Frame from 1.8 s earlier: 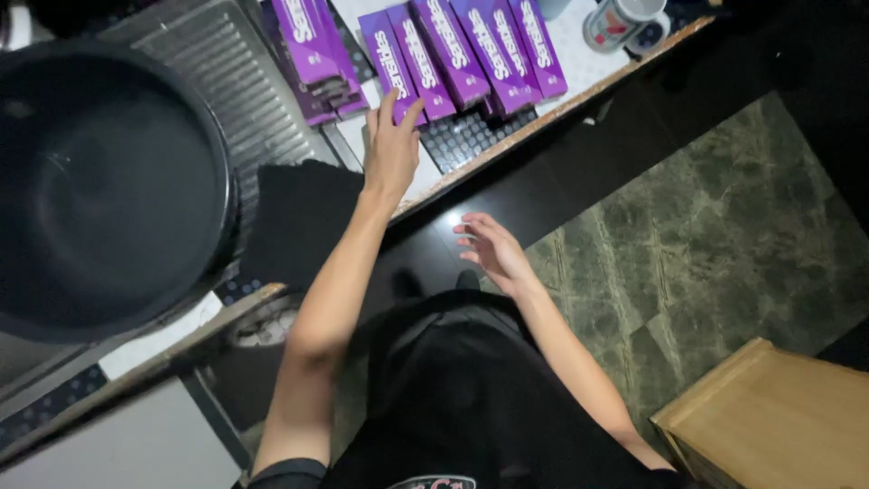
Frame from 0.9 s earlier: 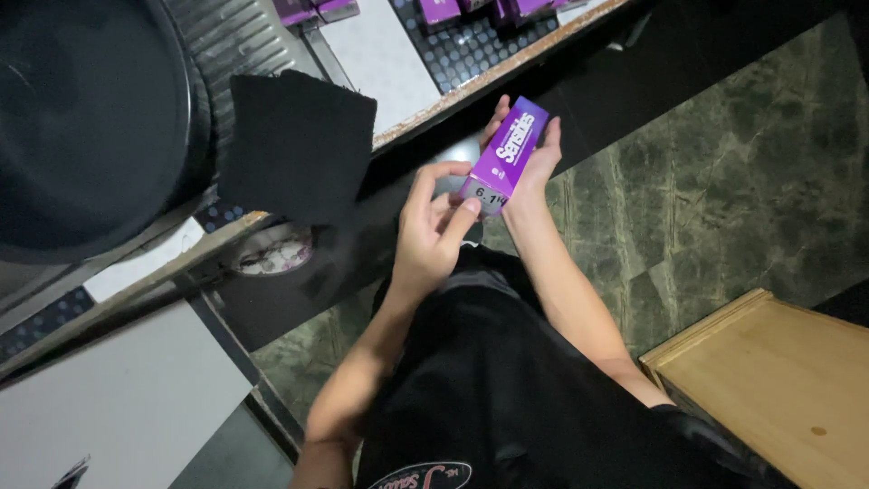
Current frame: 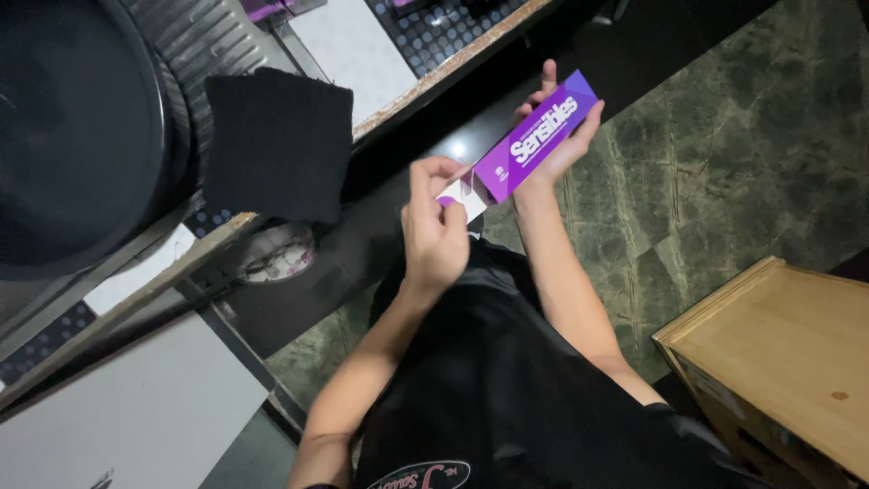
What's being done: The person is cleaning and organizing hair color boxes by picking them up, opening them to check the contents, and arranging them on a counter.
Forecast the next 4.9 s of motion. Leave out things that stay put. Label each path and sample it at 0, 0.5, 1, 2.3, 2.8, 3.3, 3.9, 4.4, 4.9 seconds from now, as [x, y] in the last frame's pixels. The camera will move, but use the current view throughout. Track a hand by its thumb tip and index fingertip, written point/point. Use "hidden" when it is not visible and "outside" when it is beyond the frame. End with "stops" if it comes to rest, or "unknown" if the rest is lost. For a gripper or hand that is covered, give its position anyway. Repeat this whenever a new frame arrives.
purple Sensibles box (6.1): [535, 139] [569, 131] [557, 162] [425, 245] [428, 238] [427, 241] [424, 241] [429, 240] [407, 252]
purple hair color tube (6.1): hidden hidden hidden [359, 128] [390, 142] [415, 169] hidden hidden hidden
left hand: [447, 201]/[454, 169] [480, 186]/[486, 172] [466, 189]/[472, 168] [311, 68]/[310, 74] [367, 108]/[358, 119] [399, 158]/[394, 158] [411, 169]/[408, 150] [425, 178]/[432, 171] [411, 232]/[425, 188]
right hand: [601, 101]/[552, 65] [673, 120]/[662, 56] [714, 191]/[681, 116] [442, 242]/[424, 190] [442, 205]/[434, 175] [431, 216]/[438, 154] [439, 204]/[450, 167] [444, 205]/[463, 159] [434, 201]/[433, 148]

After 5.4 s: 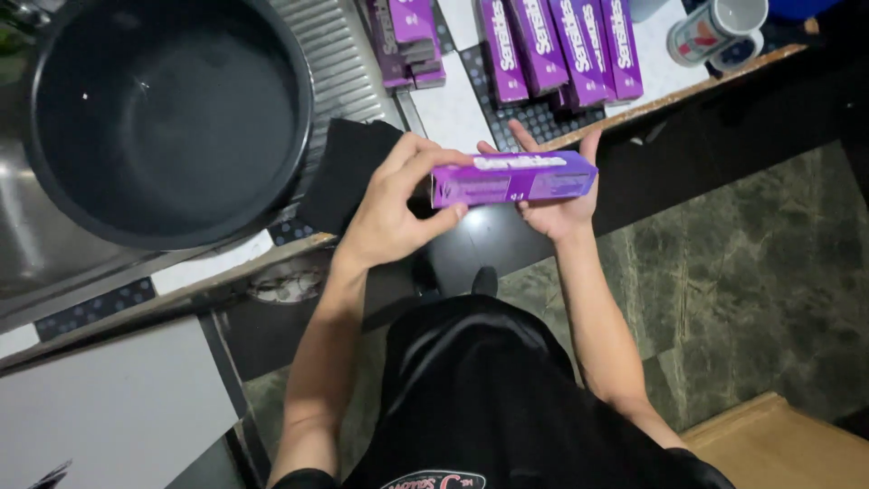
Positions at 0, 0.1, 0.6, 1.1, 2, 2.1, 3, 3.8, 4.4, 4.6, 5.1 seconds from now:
purple Sensibles box (6.1): [515, 178] [507, 144] outside outside [398, 7] stops
purple Sensibles box (7.0): [502, 48] [502, 48] [502, 48] [502, 48] [518, 116] [516, 163] [595, 193] [676, 191] [665, 216] [665, 218] [650, 243]
left hand: [468, 210]/[467, 159] [462, 181]/[454, 129] [416, 7]/outside [449, 38]/outside [485, 146]/[501, 119] [486, 174]/[506, 151] [523, 214]/[542, 189] [556, 227]/[561, 212] [564, 257]/[576, 246] [557, 250]/[573, 235] [527, 235]/[524, 239]
right hand: [606, 133]/[510, 120] [586, 125]/[529, 113] [504, 191]/[467, 180] [479, 205]/[450, 196] [553, 174]/[544, 165] [576, 152]/[548, 152] [652, 185]/[643, 155] [744, 181]/[779, 150] [727, 215]/[765, 186] [733, 221]/[772, 192] [738, 250]/[760, 247]

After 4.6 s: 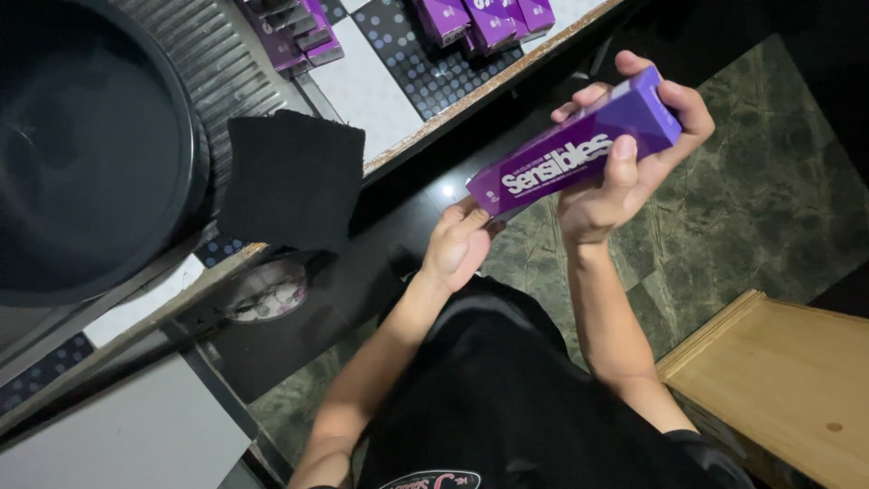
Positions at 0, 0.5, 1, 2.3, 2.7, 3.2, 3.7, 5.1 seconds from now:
purple Sensibles box (7.0): [573, 149] [572, 181] [596, 169] [505, 212] [513, 213] [524, 216] [529, 214] [521, 219]
purple hair color tube (7.0): hidden [457, 192] [450, 186] [455, 173] [447, 184] [450, 184] [442, 184] [440, 179]
small dark tube cap: hidden hidden hidden [457, 161] [451, 167] [442, 175] [428, 181] [392, 188]
left hand: [488, 208]/[504, 188] [454, 199]/[451, 205] [412, 197]/[417, 204] [409, 182]/[393, 141] [427, 169]/[444, 174] [461, 195]/[447, 163] [439, 184]/[423, 180] [380, 175]/[401, 193]
right hand: [625, 138]/[660, 96] [659, 167]/[679, 158] [674, 165]/[685, 142] [432, 191]/[432, 170] [430, 203]/[440, 184] [440, 200]/[445, 170] [438, 201]/[443, 178] [432, 190]/[435, 165]

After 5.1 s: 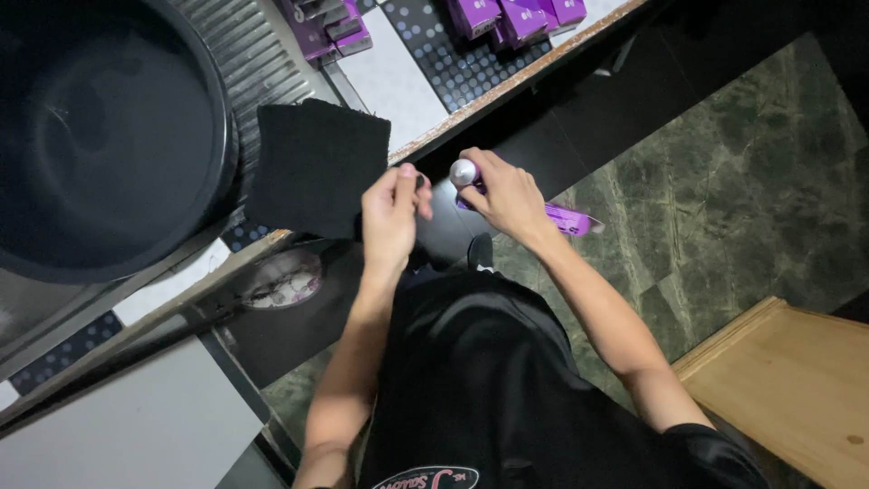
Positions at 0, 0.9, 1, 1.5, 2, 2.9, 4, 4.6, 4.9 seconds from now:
purple Sensibles box (7.0): [546, 216] [502, 209] [499, 207] [495, 210] [500, 214] [508, 203] [573, 182] [559, 235] [513, 239]
purple hair color tube (7.0): [466, 174] [400, 190] [398, 187] [404, 185] [421, 192] [509, 136] [508, 177] [527, 196] [468, 196]
small dark tube cap: [420, 181] [378, 193] [381, 191] [394, 182] [401, 181] [592, 108] hidden hidden hidden
left hand: [407, 168]/[428, 187] [391, 194]/[380, 184] [384, 196]/[388, 191] [406, 198]/[374, 151] [408, 183]/[421, 165] [436, 151]/[451, 143] [524, 185]/[512, 172] [541, 202]/[537, 191] [488, 193]/[482, 186]
right hand: [457, 184]/[461, 160] [403, 205]/[406, 177] [401, 202]/[402, 173] [407, 204]/[397, 174] [408, 212]/[425, 200] [547, 118]/[521, 117] [636, 177]/[624, 197] [521, 224]/[527, 160] [483, 219]/[526, 180]

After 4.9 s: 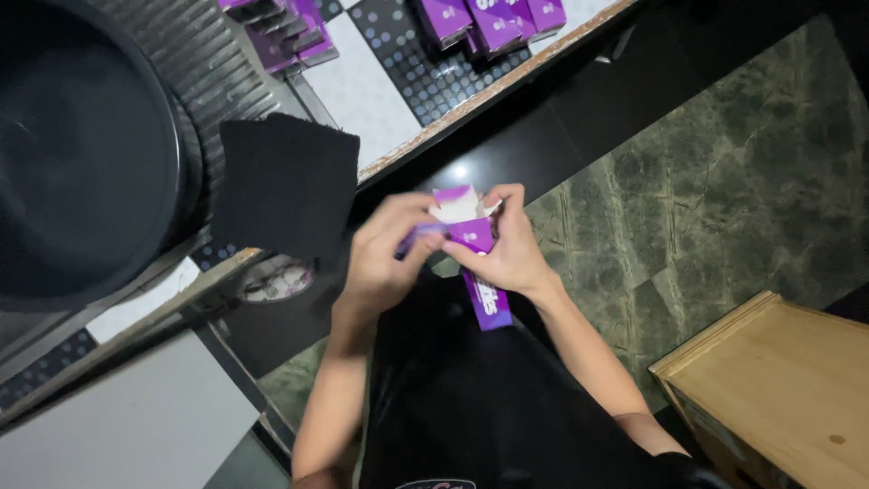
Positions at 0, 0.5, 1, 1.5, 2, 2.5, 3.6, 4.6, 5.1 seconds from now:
purple Sensibles box (7.0): [479, 269] [414, 284] [410, 282] [383, 302] [372, 327] [365, 338] [363, 338] [237, 224] [305, 48]
purple hair color tube (7.0): [424, 236] [359, 239] [409, 224] hidden hidden hidden hidden hidden hidden
left hand: [443, 235]/[440, 223] [370, 245]/[382, 219] [422, 221]/[410, 215] [413, 235]/[404, 248] [408, 254]/[405, 269] [407, 244]/[396, 212] [402, 287]/[424, 221] [375, 193]/[326, 156] [399, 102]/[387, 70]
right hand: [449, 248]/[493, 208] [412, 264]/[453, 226] [410, 263]/[452, 226] [402, 275]/[448, 224] [408, 281]/[437, 239] [412, 270]/[437, 228] [417, 271]/[434, 215] [411, 124]/[413, 111] [440, 151]/[447, 129]

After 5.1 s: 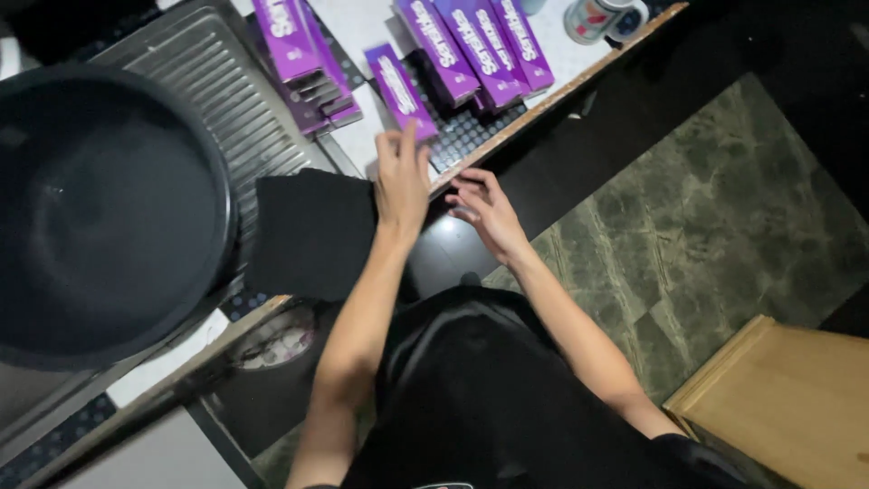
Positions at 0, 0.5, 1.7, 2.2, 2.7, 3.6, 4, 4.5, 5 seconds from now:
purple Sensibles box (0.00): [439, 45] [439, 45] [497, 192] [525, 204] [557, 214] [623, 232] [596, 256] [576, 221] [593, 210]
purple hair color tube (0.00): hidden hidden hidden hidden hidden [479, 235] [454, 223] [449, 217] [460, 255]
left hand: [424, 150]/[415, 124] [463, 105]/[460, 74] [527, 236]/[513, 185] [496, 255]/[498, 221] [495, 265]/[506, 241] [457, 245]/[443, 232] [422, 229]/[403, 208] [403, 241]/[380, 214] [419, 270]/[398, 246]
right hand: [461, 190]/[464, 172] [511, 222]/[509, 216] [506, 155]/[481, 166] [557, 164]/[526, 157] [611, 177]/[604, 158] [683, 225]/[719, 210] [607, 217]/[597, 190] [632, 204]/[593, 192] [658, 212]/[614, 181]

